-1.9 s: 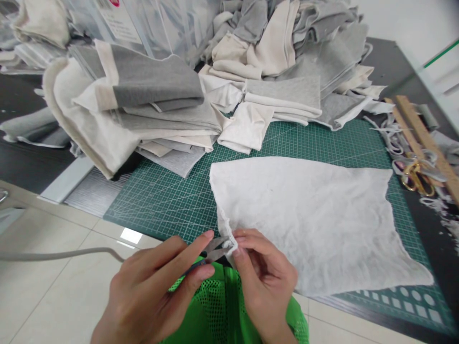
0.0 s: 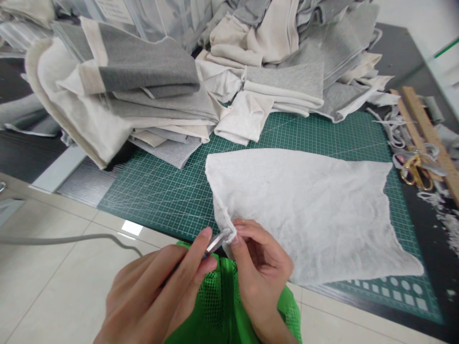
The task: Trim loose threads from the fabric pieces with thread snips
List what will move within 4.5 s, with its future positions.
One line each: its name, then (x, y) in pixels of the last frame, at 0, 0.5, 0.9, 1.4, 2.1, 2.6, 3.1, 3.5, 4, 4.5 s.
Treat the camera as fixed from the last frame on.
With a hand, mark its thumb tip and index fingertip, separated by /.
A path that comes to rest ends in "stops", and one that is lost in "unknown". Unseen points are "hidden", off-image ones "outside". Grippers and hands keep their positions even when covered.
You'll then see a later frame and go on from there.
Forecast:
thread snips: (209, 248) (209, 248) (211, 245) (210, 248) (203, 250) (204, 246) (203, 246) (188, 253) (186, 244) (184, 243)
left hand: (200, 254)/(208, 236) (198, 257)/(207, 238) (198, 260)/(210, 237) (198, 262)/(209, 238) (191, 263)/(205, 237) (188, 257)/(206, 235) (195, 255)/(213, 241) (201, 249)/(211, 239) (196, 233)/(210, 236) (198, 238)/(208, 236)

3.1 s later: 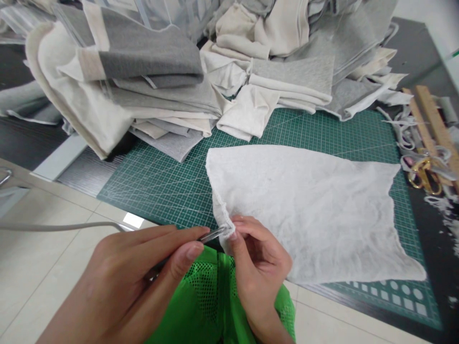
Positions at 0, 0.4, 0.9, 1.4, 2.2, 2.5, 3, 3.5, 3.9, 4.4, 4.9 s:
thread snips: (201, 240) (185, 246) (183, 237) stops
left hand: (192, 248)/(211, 235) (199, 242)/(209, 233) (194, 226)/(209, 230) (196, 231)/(207, 231) stops

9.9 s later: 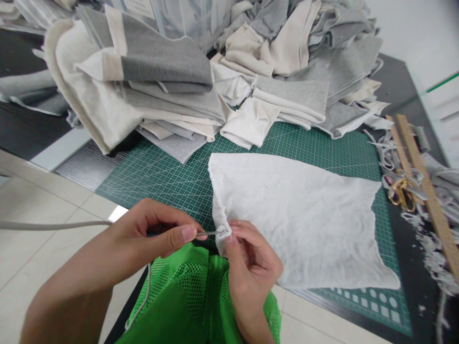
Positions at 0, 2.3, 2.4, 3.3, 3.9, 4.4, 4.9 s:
thread snips: (181, 233) outside outside (244, 254) (176, 227) (179, 227) (179, 229)
left hand: (196, 231)/(203, 236) outside outside (241, 263)/(256, 232) (183, 228)/(193, 209) (184, 232)/(196, 212) (188, 232)/(199, 213)

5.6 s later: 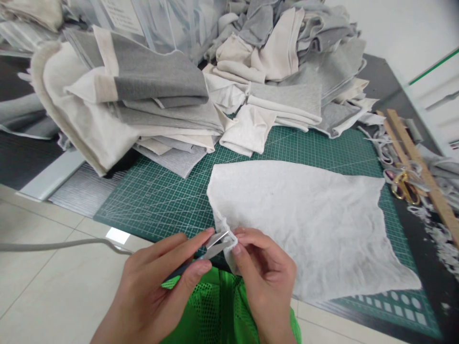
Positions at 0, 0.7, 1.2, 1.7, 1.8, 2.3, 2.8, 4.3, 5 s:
white fabric piece: (307, 226) (307, 226) (305, 225) (306, 225) (306, 225) (308, 226) (308, 227) (316, 233) (320, 236)
thread snips: (199, 254) (209, 254) (211, 254) (214, 254) (215, 253) (216, 256) (216, 254) (198, 257) (179, 233)
left hand: (201, 260)/(212, 234) (205, 260)/(210, 238) (204, 259)/(210, 241) (206, 258)/(210, 243) (206, 258)/(211, 243) (207, 256)/(211, 243) (209, 258)/(211, 243) (197, 256)/(206, 237) (190, 230)/(186, 207)
right hand: (237, 244)/(235, 243) (237, 243)/(238, 242) (238, 243)/(239, 241) (238, 242)/(240, 239) (238, 242)/(240, 239) (238, 243)/(241, 239) (238, 243)/(241, 239) (239, 244)/(241, 240) (251, 235)/(253, 225)

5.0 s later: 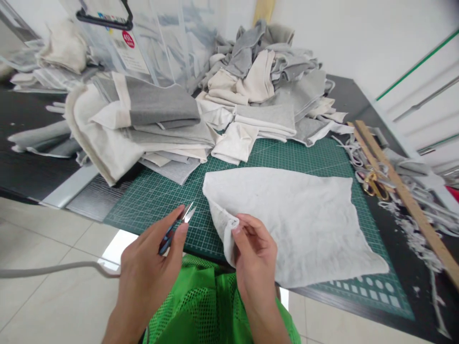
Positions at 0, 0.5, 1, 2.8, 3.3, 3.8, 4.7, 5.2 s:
white fabric piece: (288, 223) (299, 233) (300, 237) hidden (273, 209) (278, 213) (290, 225) (291, 222)
thread snips: (176, 228) (171, 222) (172, 239) outside outside (412, 233) (197, 242) (196, 239)
left hand: (185, 225)/(183, 207) (185, 220)/(179, 202) (196, 230)/(195, 215) outside outside outside/(446, 219) (226, 239)/(224, 231) (224, 233)/(221, 230)

